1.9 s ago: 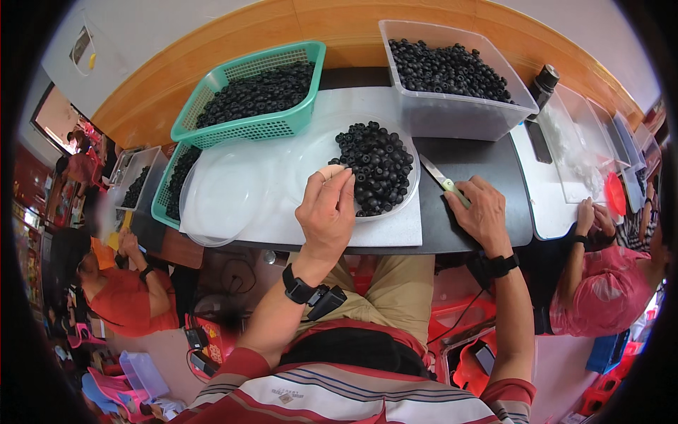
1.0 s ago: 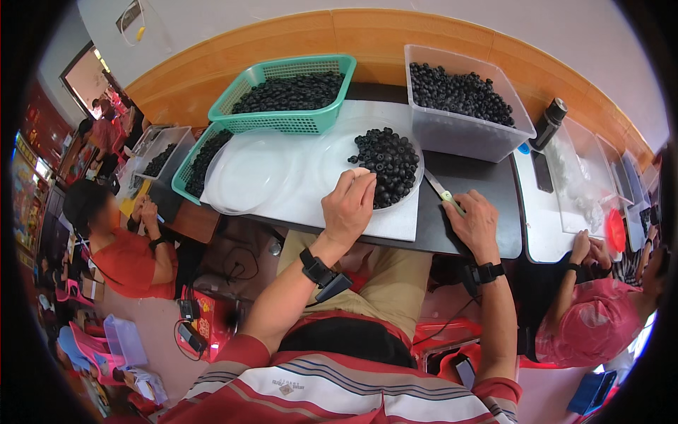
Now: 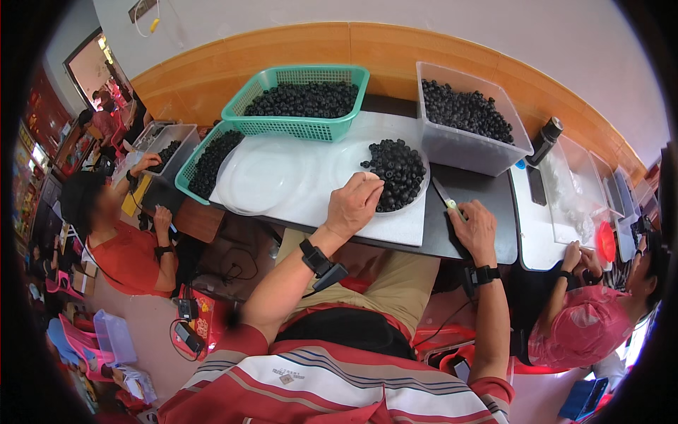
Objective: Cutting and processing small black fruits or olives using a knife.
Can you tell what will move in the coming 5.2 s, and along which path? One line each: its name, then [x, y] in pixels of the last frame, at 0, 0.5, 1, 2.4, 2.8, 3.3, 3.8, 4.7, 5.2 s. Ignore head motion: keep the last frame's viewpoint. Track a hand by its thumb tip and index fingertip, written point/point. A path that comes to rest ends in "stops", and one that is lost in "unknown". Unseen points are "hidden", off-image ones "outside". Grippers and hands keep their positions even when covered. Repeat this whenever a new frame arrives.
small knife with pale green handle: [449, 202] [449, 202] [449, 202] [449, 202] [449, 202] [449, 202] [458, 208] [385, 214] [386, 220]
small black olive-like piece: hidden hidden hidden hidden hidden hidden [366, 183] [369, 194] [371, 201]
left hand: [380, 189]/[380, 183] [380, 192]/[380, 185] [379, 193]/[379, 185] [380, 199]/[378, 191] [379, 199]/[379, 192] [379, 197]/[377, 188] [362, 189]/[364, 179] [355, 195]/[363, 188] [355, 202]/[364, 194]
right hand: [453, 211]/[461, 211] [452, 213]/[459, 212] [451, 213]/[460, 212] [451, 215]/[461, 213] [450, 217]/[460, 214] [450, 216]/[460, 210] [461, 216]/[468, 223] [385, 229]/[394, 208] [384, 233]/[392, 213]

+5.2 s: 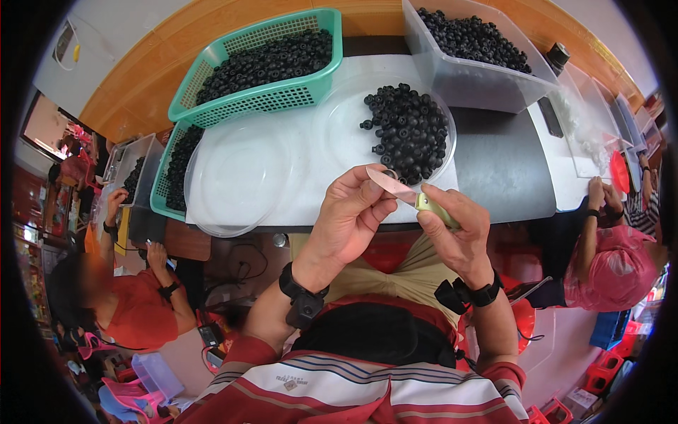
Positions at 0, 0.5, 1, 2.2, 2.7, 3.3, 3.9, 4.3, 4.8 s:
small knife with pale green handle: [420, 199] [434, 202] [435, 212] [467, 168] [467, 161] [469, 163] [464, 166] [464, 167] [439, 190]
small black olive-like piece: [390, 175] [392, 187] [399, 188] [356, 180] [268, 151] [284, 144] stops
small black olive-like piece: hidden hidden hidden hidden hidden hidden [382, 161] [392, 153] [412, 157]
left hand: [372, 183]/[380, 169] [376, 186]/[386, 173] [387, 193]/[396, 181] [352, 187]/[352, 173] [273, 155]/[268, 144] [376, 151]/[371, 146] [379, 164]/[378, 154] [390, 160]/[391, 152] [402, 163]/[407, 152]
right hand: [418, 216]/[425, 187] [438, 215]/[443, 187] [432, 227]/[440, 198] [467, 181]/[470, 164] [467, 174]/[467, 161] [472, 176]/[472, 162] [466, 179]/[469, 163] [466, 181]/[469, 166] [442, 201]/[444, 184]

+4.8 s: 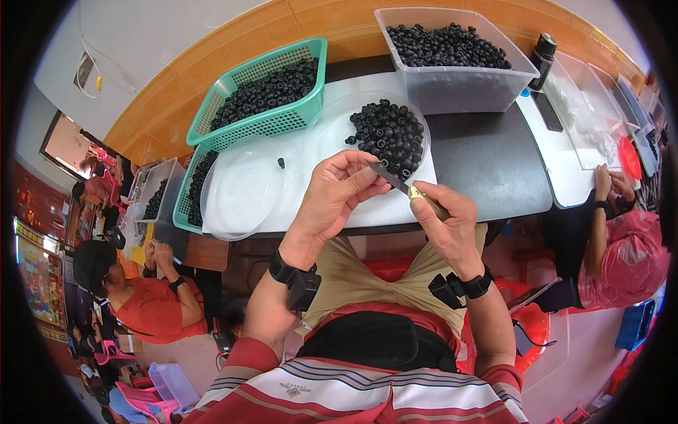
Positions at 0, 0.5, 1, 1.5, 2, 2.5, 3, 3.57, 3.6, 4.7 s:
small knife with pale green handle: [411, 192] [414, 197] [417, 200] [425, 191] [437, 179] [439, 182] stops
small black olive-like piece: [381, 164] [384, 176] [385, 183] [384, 192] [282, 173] [330, 202] [328, 196] [269, 178] [268, 178] [247, 180]
left hand: [370, 169]/[375, 160] [370, 178]/[377, 172] [372, 184]/[381, 176] [372, 194]/[378, 185] [281, 178]/[278, 171] [303, 173]/[300, 164] [332, 203]/[320, 193] [281, 177]/[274, 168] [283, 176]/[276, 168] [362, 179]/[361, 174]
right hand: [414, 202]/[417, 186] [415, 207]/[418, 188] [418, 213]/[422, 191] [426, 204]/[429, 186] [439, 190]/[440, 177] [441, 194]/[443, 181] stops

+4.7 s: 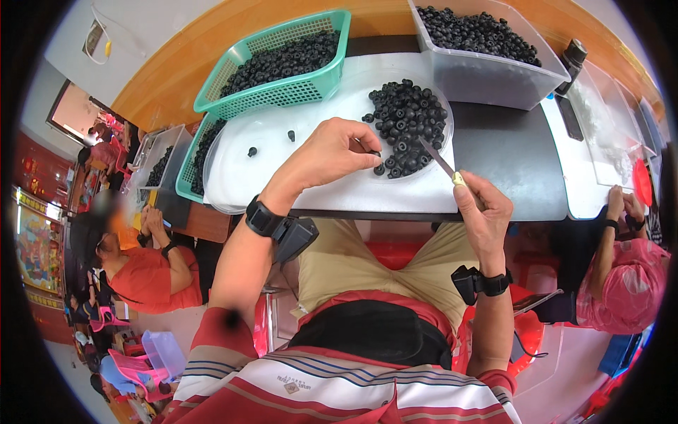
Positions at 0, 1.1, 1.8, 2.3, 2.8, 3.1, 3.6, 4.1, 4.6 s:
small knife with pale green handle: [456, 177] [424, 193] [439, 180] [427, 198] [448, 171] [451, 170] [456, 167] [456, 171] [431, 189]
small black olive-like piece: [376, 155] [390, 162] [387, 173] [386, 173] [308, 146] [301, 148] [289, 152] stops
small black olive-like piece: hidden hidden hidden hidden hidden hidden [383, 164] [391, 145] [398, 152]
left hand: [376, 161]/[376, 155] [378, 164]/[387, 152] [372, 174]/[379, 166] [370, 178]/[379, 165] [306, 155]/[302, 142] [281, 155]/[276, 144] [378, 170]/[377, 158] [390, 153]/[390, 145] [382, 154]/[393, 147]
right hand: [456, 188]/[460, 175] [424, 208]/[430, 189] [440, 195]/[444, 177] [426, 215]/[432, 192] [452, 184]/[454, 171] [453, 182]/[454, 170] [460, 179]/[459, 167] [459, 182]/[459, 170] [434, 203]/[437, 184]

